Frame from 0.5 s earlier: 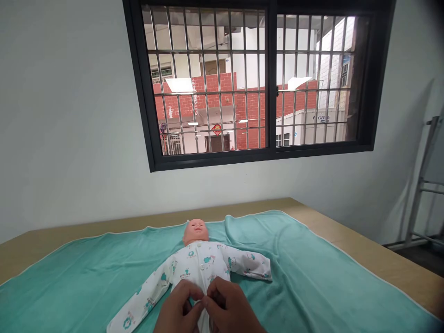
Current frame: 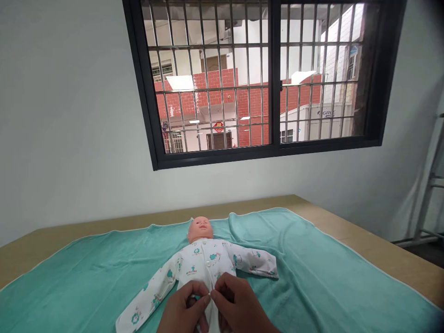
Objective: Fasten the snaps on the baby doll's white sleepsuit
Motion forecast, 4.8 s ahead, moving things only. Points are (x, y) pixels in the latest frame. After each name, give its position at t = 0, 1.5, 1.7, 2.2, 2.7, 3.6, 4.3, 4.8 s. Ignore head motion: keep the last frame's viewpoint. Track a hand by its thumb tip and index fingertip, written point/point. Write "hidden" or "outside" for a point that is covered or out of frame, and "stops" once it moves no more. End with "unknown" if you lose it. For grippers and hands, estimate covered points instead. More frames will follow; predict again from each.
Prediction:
left hand: (215, 289)/(209, 301) (214, 294)/(208, 302) (213, 295)/(207, 301) (209, 301)/(207, 303) (208, 301)/(207, 306) (208, 299)/(205, 297) (206, 299)/(200, 295) (211, 299)/(204, 299)
right hand: (214, 292)/(220, 302) (212, 308)/(214, 302) (217, 320)/(212, 305) (215, 315)/(213, 302) (224, 308)/(218, 302) (218, 304)/(217, 305) (216, 307)/(216, 312) (215, 303)/(216, 313)

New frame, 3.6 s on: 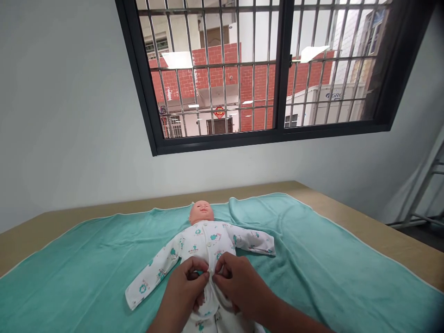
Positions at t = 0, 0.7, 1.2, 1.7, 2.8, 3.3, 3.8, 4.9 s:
left hand: (210, 274)/(206, 272) (208, 273)/(201, 269) (212, 274)/(205, 274) (215, 275)/(216, 275) (212, 274)/(215, 282) (211, 274)/(211, 276) (210, 273)/(206, 268) (210, 268)/(208, 271)

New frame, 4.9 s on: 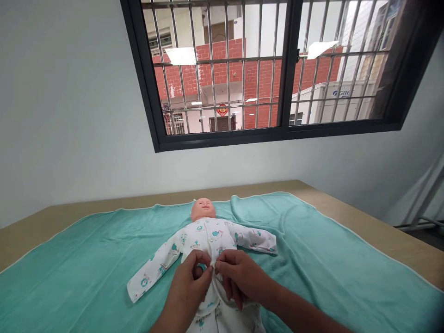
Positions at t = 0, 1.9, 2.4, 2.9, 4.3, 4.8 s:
white patterned baby sleepsuit: (210, 258) (213, 262) (213, 260) (213, 248) stops
right hand: (217, 267)/(220, 274) (260, 302)/(257, 313) (257, 310)/(243, 304) (296, 260)/(290, 241) (349, 246)/(344, 234) unknown

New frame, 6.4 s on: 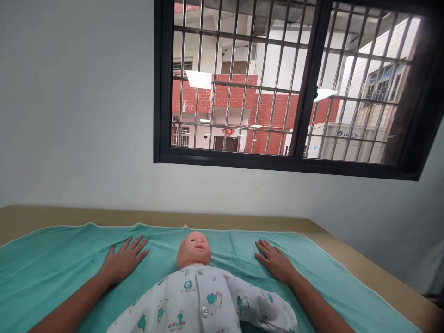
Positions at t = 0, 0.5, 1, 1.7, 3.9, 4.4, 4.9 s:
left hand: (146, 251)/(147, 239) (146, 247)/(147, 235) (147, 239)/(145, 229) (147, 234)/(146, 226) unknown
right hand: (255, 254)/(255, 243) (256, 247)/(255, 238) (257, 243)/(257, 235) (258, 237)/(258, 230) (284, 253)/(288, 245) (241, 259)/(241, 247) (245, 264)/(245, 249)

